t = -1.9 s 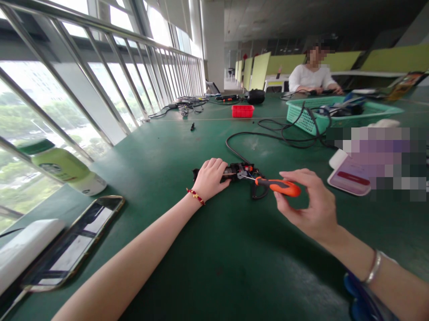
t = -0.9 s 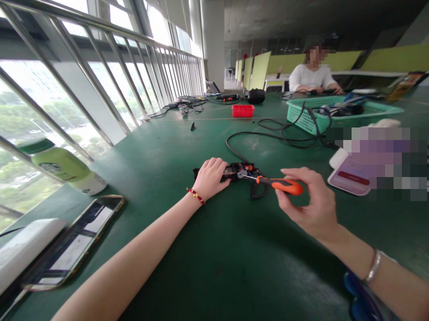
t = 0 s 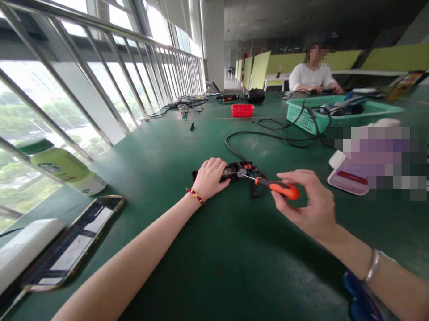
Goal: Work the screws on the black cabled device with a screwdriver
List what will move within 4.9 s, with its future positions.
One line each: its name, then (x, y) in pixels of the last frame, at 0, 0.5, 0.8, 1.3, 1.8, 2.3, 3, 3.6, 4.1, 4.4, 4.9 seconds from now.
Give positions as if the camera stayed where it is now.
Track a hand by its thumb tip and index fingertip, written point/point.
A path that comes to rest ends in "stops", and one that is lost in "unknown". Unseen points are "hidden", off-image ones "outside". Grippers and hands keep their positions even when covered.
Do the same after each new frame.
orange and black screwdriver: (274, 186) (275, 189) (274, 189) (276, 186) (274, 183) (275, 190) (275, 188) (287, 183) (284, 183) (283, 181) (282, 175)
right hand: (275, 192)/(279, 180) (274, 191)/(276, 183) (273, 192)/(274, 183) (276, 190)/(277, 179) (276, 191)/(278, 178) (274, 192)/(273, 186) (274, 191)/(270, 181) (289, 179)/(282, 182) (286, 179)/(279, 182) (285, 180)/(280, 176) (285, 179)/(288, 164)

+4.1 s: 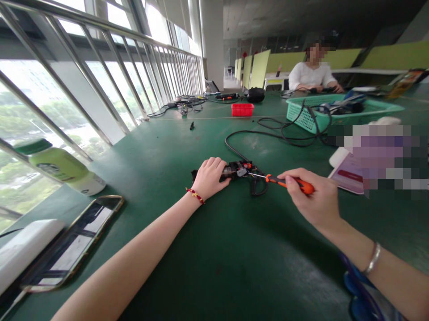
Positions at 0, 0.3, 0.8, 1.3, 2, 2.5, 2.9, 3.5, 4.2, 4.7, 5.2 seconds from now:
orange and black screwdriver: (284, 182) (284, 180) (282, 175) (282, 175) (284, 172) (283, 182) (283, 181) (283, 182) (283, 181) (282, 175) (282, 176)
right hand: (286, 178)/(280, 181) (285, 179)/(281, 175) (285, 178)/(288, 163) (283, 179)/(288, 164) (285, 176)/(291, 161) (281, 179)/(283, 168) (281, 179)/(282, 169) (281, 180)/(283, 169) (282, 180)/(284, 168) (284, 179)/(289, 165) (284, 179)/(287, 165)

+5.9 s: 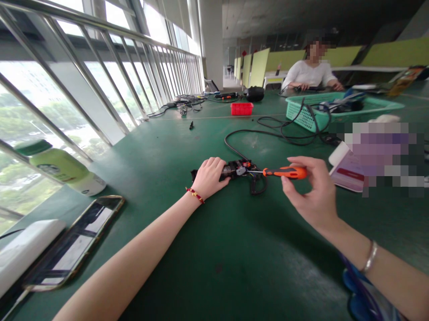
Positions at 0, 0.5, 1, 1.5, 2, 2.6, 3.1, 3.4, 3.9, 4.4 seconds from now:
orange and black screwdriver: (280, 173) (281, 180) (281, 174) (280, 183) (264, 190) (263, 191) (262, 190) (268, 190) (287, 180) (265, 191)
black cabled device: (225, 170) (224, 170) (225, 169) (224, 170) (178, 164) (137, 168) (139, 160) (211, 170) (226, 164) (222, 163)
left hand: (228, 177)/(226, 169) (229, 177)/(225, 168) (229, 177)/(226, 168) (228, 176)/(227, 166) (184, 168)/(179, 163) (142, 167)/(139, 161) (144, 160)/(140, 153) (212, 174)/(212, 163) (229, 170)/(228, 159) (168, 171)/(174, 161)
right hand: (283, 179)/(287, 163) (280, 179)/(279, 172) (283, 178)/(285, 165) (274, 183)/(269, 181) (262, 198)/(253, 191) (262, 200)/(253, 192) (261, 199)/(252, 191) (264, 196)/(258, 193) (279, 181)/(275, 183) (260, 197)/(254, 195)

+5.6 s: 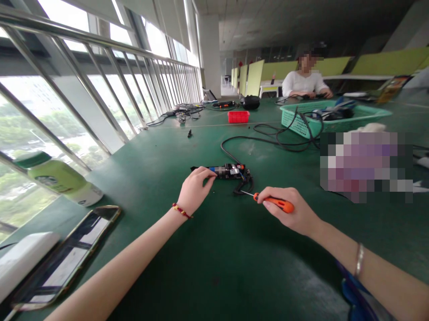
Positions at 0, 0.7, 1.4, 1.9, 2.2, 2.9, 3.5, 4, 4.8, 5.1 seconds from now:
orange and black screwdriver: (270, 201) (267, 205) (266, 205) (266, 206) (265, 206) (265, 206) (283, 190) (273, 184) stops
left hand: (214, 177)/(218, 177) (228, 172)/(230, 173) (224, 176)/(229, 170) (211, 196)/(217, 194) (222, 183)/(223, 184) (235, 174)/(236, 175) (225, 181)/(221, 164) (231, 181)/(223, 171) stops
right hand: (264, 203)/(260, 207) (262, 211)/(257, 212) (261, 212)/(256, 212) (262, 212)/(255, 212) (261, 212)/(255, 212) (261, 212)/(254, 212) (277, 187)/(276, 182) (272, 187)/(273, 183) (276, 183)/(272, 181) (277, 188)/(277, 172)

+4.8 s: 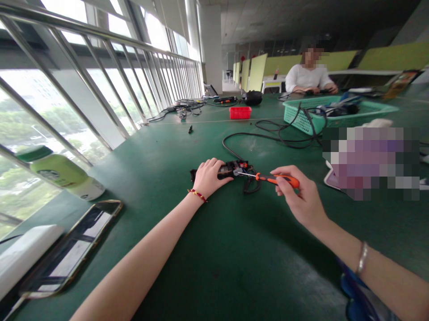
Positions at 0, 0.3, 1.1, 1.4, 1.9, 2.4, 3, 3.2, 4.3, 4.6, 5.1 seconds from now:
orange and black screwdriver: (273, 180) (272, 178) (270, 180) (268, 186) (268, 184) (267, 181) (268, 187) (268, 183) (266, 187) (262, 182) (262, 185)
right hand: (277, 179)/(272, 177) (277, 185)/(278, 168) (276, 185)/(274, 170) (271, 188)/(268, 181) (272, 189)/(270, 177) (273, 187)/(272, 174) (271, 189)/(270, 175) (273, 188)/(273, 170) (269, 191)/(267, 184) (268, 190)/(267, 177) (267, 190)/(267, 178)

